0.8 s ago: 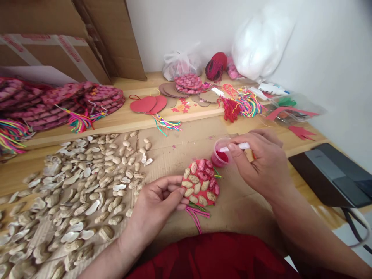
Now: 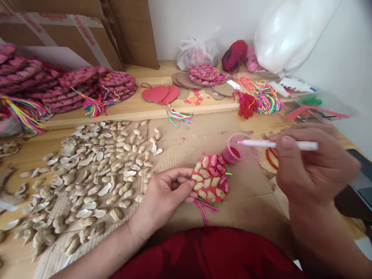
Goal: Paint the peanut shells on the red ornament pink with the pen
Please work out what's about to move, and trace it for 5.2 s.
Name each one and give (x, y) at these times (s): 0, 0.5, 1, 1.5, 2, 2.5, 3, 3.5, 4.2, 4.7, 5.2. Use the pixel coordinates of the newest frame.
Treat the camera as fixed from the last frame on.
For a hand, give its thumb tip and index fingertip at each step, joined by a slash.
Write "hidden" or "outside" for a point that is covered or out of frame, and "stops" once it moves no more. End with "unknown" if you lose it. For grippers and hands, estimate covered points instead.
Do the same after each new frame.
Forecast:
white pen with pink tip: (277, 144) (240, 174) (238, 180) (240, 175) (246, 174) (247, 168) (248, 174) (247, 168) (251, 167) (250, 168) (247, 171)
right hand: (276, 140)/(275, 139) (237, 178)/(234, 172) (233, 184)/(231, 180) (235, 179)/(232, 173) (242, 174)/(238, 171) (242, 172)/(240, 168) (244, 173)/(241, 171) (246, 169)/(242, 169) (248, 170)/(248, 168) (246, 170)/(244, 168) (242, 175)/(240, 172)

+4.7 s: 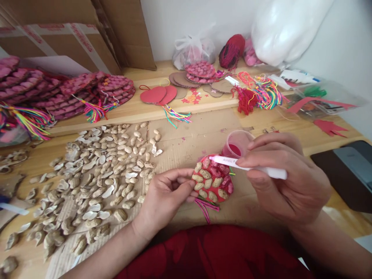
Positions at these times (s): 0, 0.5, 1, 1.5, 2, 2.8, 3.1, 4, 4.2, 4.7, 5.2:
white pen with pink tip: (248, 166) (246, 169) (244, 170) (241, 174) (241, 169) (248, 161) (249, 159) (255, 142) (250, 142) (260, 141) (247, 170)
right hand: (244, 168)/(242, 166) (241, 172)/(238, 169) (239, 174)/(238, 171) (240, 179)/(236, 176) (239, 176)/(237, 171) (249, 164)/(241, 162) (249, 160)/(242, 160) (251, 138)/(253, 139) (245, 141)/(246, 140) (256, 140)/(258, 138) (246, 172)/(241, 170)

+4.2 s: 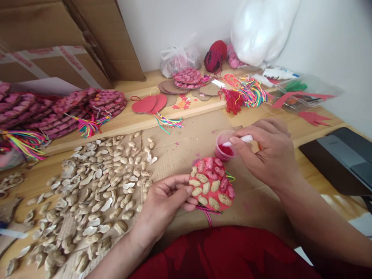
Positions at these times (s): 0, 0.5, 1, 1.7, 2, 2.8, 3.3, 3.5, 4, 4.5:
white pen with pink tip: (237, 141) (245, 140) (233, 168) (227, 173) (228, 178) (226, 182) (224, 181) (226, 182) (226, 177) (229, 170)
right hand: (232, 140)/(234, 139) (241, 139)/(243, 137) (231, 171)/(227, 169) (224, 177)/(223, 176) (223, 184)/(221, 180) (220, 190)/(219, 186) (218, 188)/(217, 183) (217, 189)/(217, 184) (223, 183)/(221, 179) (226, 172)/(223, 170)

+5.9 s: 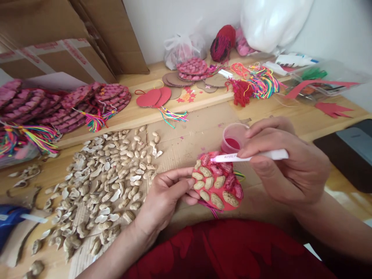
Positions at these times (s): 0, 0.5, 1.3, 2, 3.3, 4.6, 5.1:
white pen with pink tip: (249, 157) (250, 157) (252, 150) (254, 150) (247, 135) (250, 151) (253, 152)
right hand: (246, 157)/(242, 157) (246, 157)/(243, 160) (249, 151)/(246, 153) (254, 147)/(247, 151) (240, 132)/(244, 133) (246, 151)/(243, 150) (247, 153)/(246, 152)

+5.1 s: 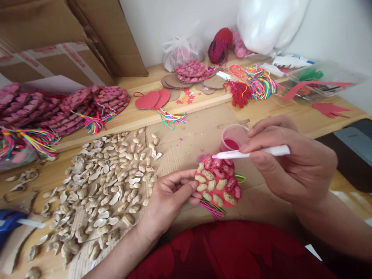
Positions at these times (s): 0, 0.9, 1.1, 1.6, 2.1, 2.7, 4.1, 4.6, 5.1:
red ornament with peanut shells: (217, 181) (218, 182) (218, 182) (218, 181) (217, 174) (198, 155) (199, 160) stops
white pen with pink tip: (251, 153) (249, 152) (253, 155) (248, 153) (289, 130) (247, 135) (237, 151) (232, 155) (232, 161)
left hand: (201, 182)/(202, 173) (200, 182)/(201, 175) (201, 182)/(201, 175) (200, 182)/(201, 172) (200, 182)/(199, 180) (198, 177)/(195, 173) (197, 177)/(195, 180) (195, 176)/(194, 172) (193, 177)/(196, 170)
right hand: (246, 154)/(245, 153) (246, 150)/(244, 151) (249, 152)/(246, 154) (244, 152)/(242, 153) (309, 119)/(287, 123) (242, 132)/(243, 132) (232, 150)/(232, 151) (227, 158)/(225, 156) (226, 164)/(225, 163)

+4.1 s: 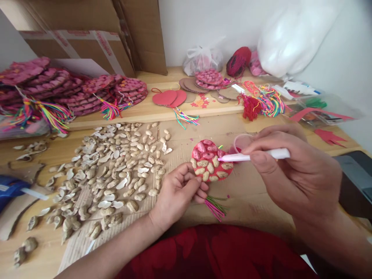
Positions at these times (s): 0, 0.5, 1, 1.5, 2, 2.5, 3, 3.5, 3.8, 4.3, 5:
white pen with pink tip: (254, 156) (248, 159) (246, 165) (245, 163) (243, 169) (246, 166) (239, 167) (241, 167) (242, 168) (245, 167) (242, 170)
left hand: (207, 176)/(203, 178) (205, 175)/(202, 171) (202, 176)/(204, 170) (203, 177)/(205, 171) (201, 177)/(203, 164) (202, 175)/(204, 168) (202, 176)/(205, 168) (202, 178)/(203, 168) (202, 176)/(202, 174) (199, 172)/(196, 173) (198, 171)/(196, 172)
right hand: (249, 155)/(249, 156) (242, 161)/(241, 159) (239, 166)/(240, 165) (239, 164)/(239, 162) (235, 172)/(237, 172) (240, 168)/(238, 166) (233, 169)/(234, 168) (235, 170)/(234, 168) (236, 170)/(237, 168) (239, 170)/(239, 169) (237, 177)/(237, 172)

